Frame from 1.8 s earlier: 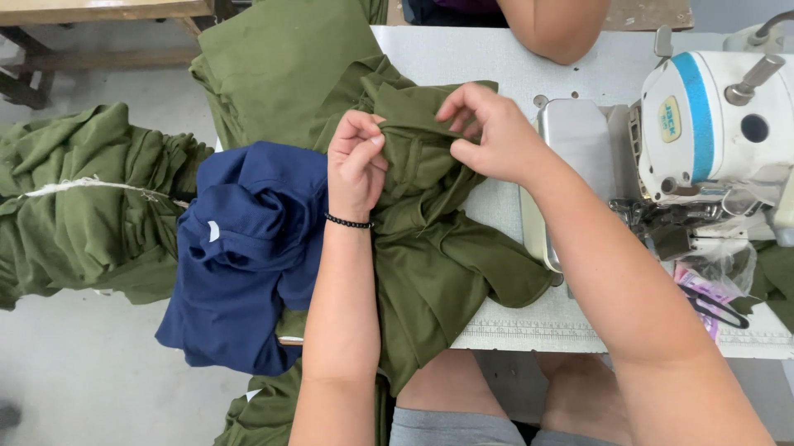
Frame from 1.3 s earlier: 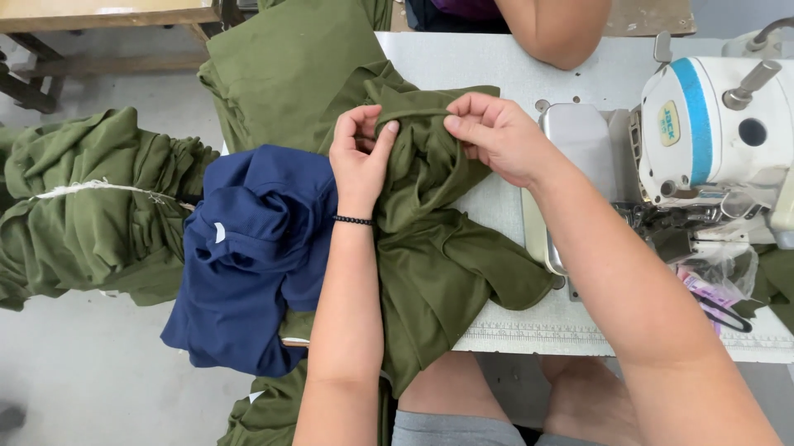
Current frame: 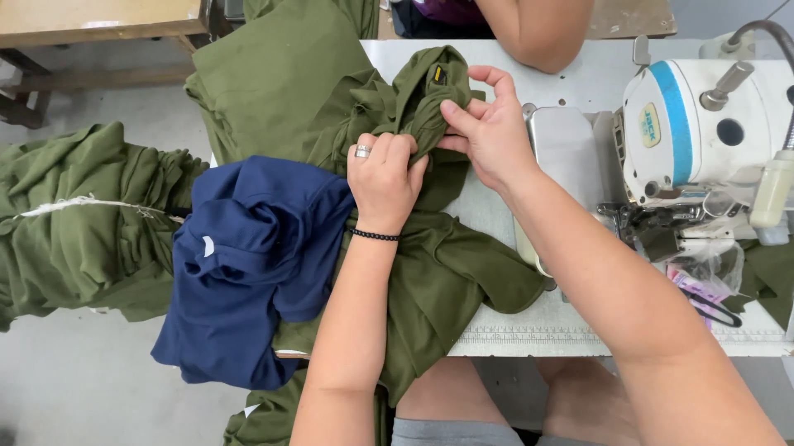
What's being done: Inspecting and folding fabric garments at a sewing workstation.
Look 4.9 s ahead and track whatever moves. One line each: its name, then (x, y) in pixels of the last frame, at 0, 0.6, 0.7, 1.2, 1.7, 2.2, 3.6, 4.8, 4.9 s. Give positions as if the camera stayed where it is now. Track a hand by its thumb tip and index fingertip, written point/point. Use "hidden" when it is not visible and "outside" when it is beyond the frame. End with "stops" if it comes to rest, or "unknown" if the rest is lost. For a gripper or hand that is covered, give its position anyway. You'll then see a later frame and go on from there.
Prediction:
olive green T-shirt with yellow neck label: (437, 229) (432, 231) (433, 234) (425, 227) (415, 226) (418, 224) (434, 236) stops
left hand: (423, 146)/(408, 155) (438, 153)/(413, 138) (438, 152)/(416, 143) (412, 144)/(406, 146) (408, 147)/(415, 141) (401, 138)/(406, 134) (429, 149)/(423, 145) (421, 147)/(424, 155) (424, 148)/(423, 151)
right hand: (444, 104)/(466, 81) (442, 111)/(443, 98) (443, 113)/(447, 103) (431, 137)/(440, 99) (441, 125)/(446, 121) (432, 131)/(445, 110) (450, 151)/(445, 133) (440, 147)/(458, 132) (440, 144)/(460, 132)

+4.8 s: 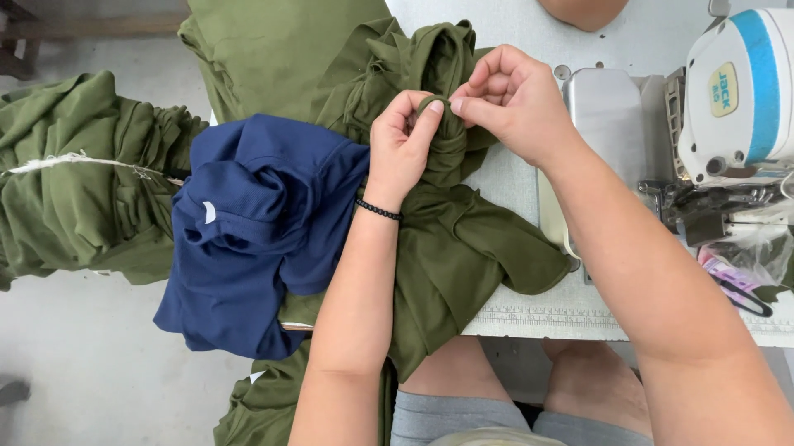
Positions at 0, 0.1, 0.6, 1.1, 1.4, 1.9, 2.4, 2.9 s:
right hand: (457, 105)/(479, 88) (458, 102)/(481, 88) (456, 101)/(486, 83) (452, 105)/(489, 78) (463, 97)/(500, 72) (461, 94)/(502, 79) stops

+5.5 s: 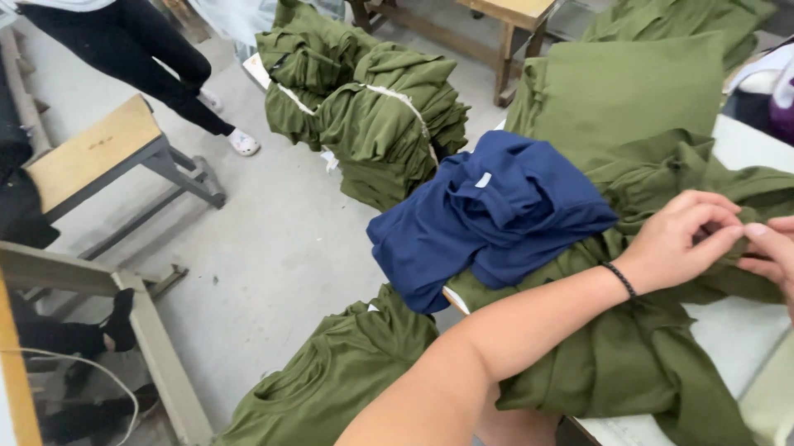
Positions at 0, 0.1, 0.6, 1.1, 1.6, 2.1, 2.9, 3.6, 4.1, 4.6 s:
olive green T-shirt with yellow neck label: (645, 310) (647, 304) (668, 299) (664, 302) (663, 308) (657, 310) (698, 308) stops
left hand: (736, 233)/(735, 232) (735, 233)/(733, 230) (733, 227)/(725, 228) (737, 235)/(731, 237) (738, 238)/(728, 240) (732, 236)/(729, 235) (754, 237)/(749, 244) (761, 235)/(755, 240) stops
right hand: (755, 228)/(762, 222) (751, 228)/(768, 220) (747, 228)/(752, 218) (757, 231)/(754, 220) (751, 231)/(749, 220) (741, 225)/(764, 208) (764, 226)/(775, 212) stops

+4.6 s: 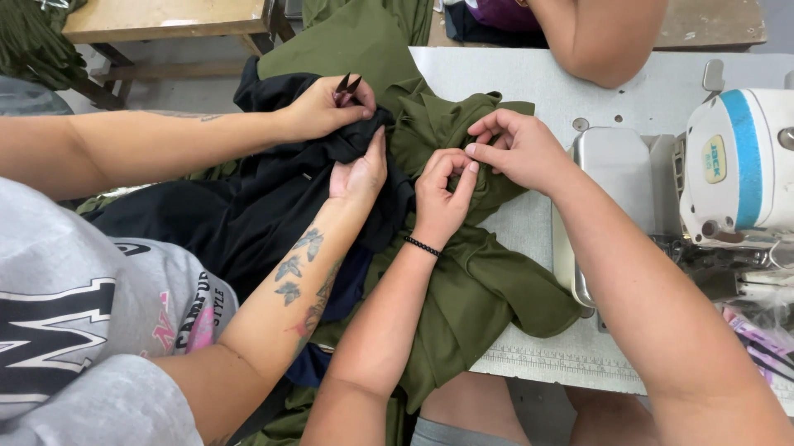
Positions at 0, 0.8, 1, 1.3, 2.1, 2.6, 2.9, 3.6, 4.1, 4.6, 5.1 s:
left hand: (473, 162)/(473, 167) (473, 168)/(472, 176) (470, 172)/(469, 177) (461, 172)/(466, 172) (485, 172)/(467, 149) (448, 166)/(466, 165) (358, 135)/(373, 120) (455, 148)/(460, 151) (457, 148)/(457, 155) (464, 152)/(463, 159) (459, 156)/(457, 160)
right hand: (471, 152)/(474, 135) (391, 110)/(398, 104) (389, 117)/(396, 111) (377, 125)/(390, 121) (478, 152)/(492, 127) (487, 162)/(485, 137) (488, 162)/(486, 137) (489, 132)/(491, 113) (491, 133)/(492, 106) (479, 138)/(489, 119) (490, 135)/(494, 112)

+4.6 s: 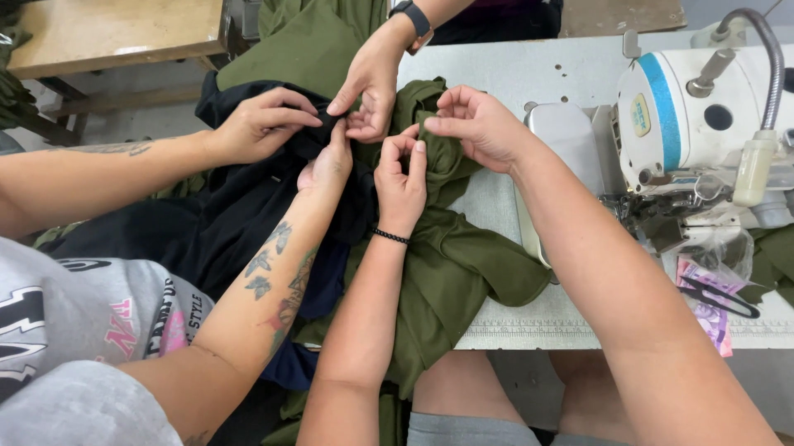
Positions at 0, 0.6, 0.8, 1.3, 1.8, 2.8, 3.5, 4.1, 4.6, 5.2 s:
olive green T-shirt with yellow neck label: (443, 225) (439, 226) (438, 226) (436, 230) (437, 228) (436, 225) (421, 234) (421, 230) (421, 237) (426, 227)
left hand: (418, 143)/(418, 149) (414, 146)/(413, 151) (415, 146)/(414, 150) (423, 151)/(419, 154) (430, 157)/(419, 144) (405, 141)/(353, 116) (373, 142)/(333, 111) (378, 141)/(332, 128) (357, 139)/(350, 131) (391, 157)/(382, 123)
right hand: (431, 127)/(438, 109) (441, 124)/(442, 101) (441, 124)/(443, 102) (446, 117)/(448, 99) (438, 121)/(437, 108) (457, 130)/(450, 120) (432, 171)/(426, 164) (441, 160)/(443, 166) (442, 187)/(438, 187) (491, 101)/(484, 90)

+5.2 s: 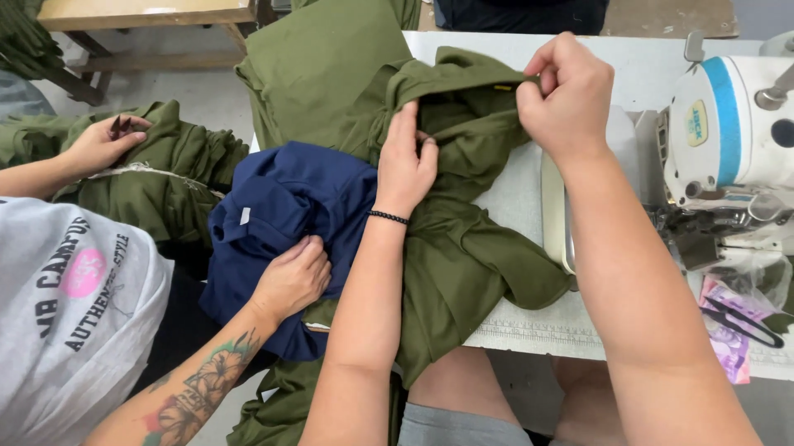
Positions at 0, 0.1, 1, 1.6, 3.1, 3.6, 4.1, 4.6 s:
left hand: (424, 142)/(418, 106) (434, 143)/(434, 128) (443, 133)/(432, 132) (416, 141)/(407, 150) (386, 118)/(400, 109) (359, 117)/(378, 88) (353, 123)/(386, 97) (387, 126)/(425, 108)
right hand: (537, 92)/(532, 79) (547, 86)/(545, 67) (476, 103)/(485, 69) (472, 166)/(460, 139) (502, 73)/(502, 80) (465, 153)/(469, 119) (462, 169)/(478, 148) (462, 129)/(479, 134)

